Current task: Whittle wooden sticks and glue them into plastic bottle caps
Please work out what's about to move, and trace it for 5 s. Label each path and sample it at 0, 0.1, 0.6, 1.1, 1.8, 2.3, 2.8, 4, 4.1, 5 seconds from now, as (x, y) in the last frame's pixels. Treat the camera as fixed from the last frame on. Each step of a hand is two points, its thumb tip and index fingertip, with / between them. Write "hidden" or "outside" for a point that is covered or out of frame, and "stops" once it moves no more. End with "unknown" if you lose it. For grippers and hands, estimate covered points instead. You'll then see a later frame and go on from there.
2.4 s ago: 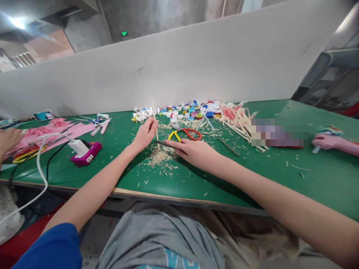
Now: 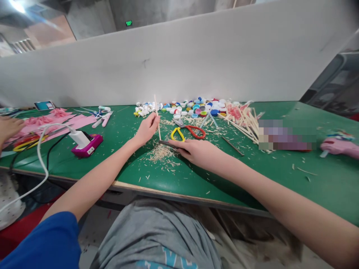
dark metal whittling knife: (173, 146) (174, 146) (175, 142) (175, 139) (175, 138) (175, 139) (175, 142) (175, 139) (175, 139) (175, 136)
right hand: (180, 150)/(168, 141) (182, 150)/(169, 141) (182, 145)/(171, 136) (184, 143)/(171, 134) (181, 142)/(170, 133) (179, 143)/(168, 135) (180, 146)/(168, 137) (180, 143)/(170, 135) (180, 143)/(170, 136) (181, 140)/(171, 131)

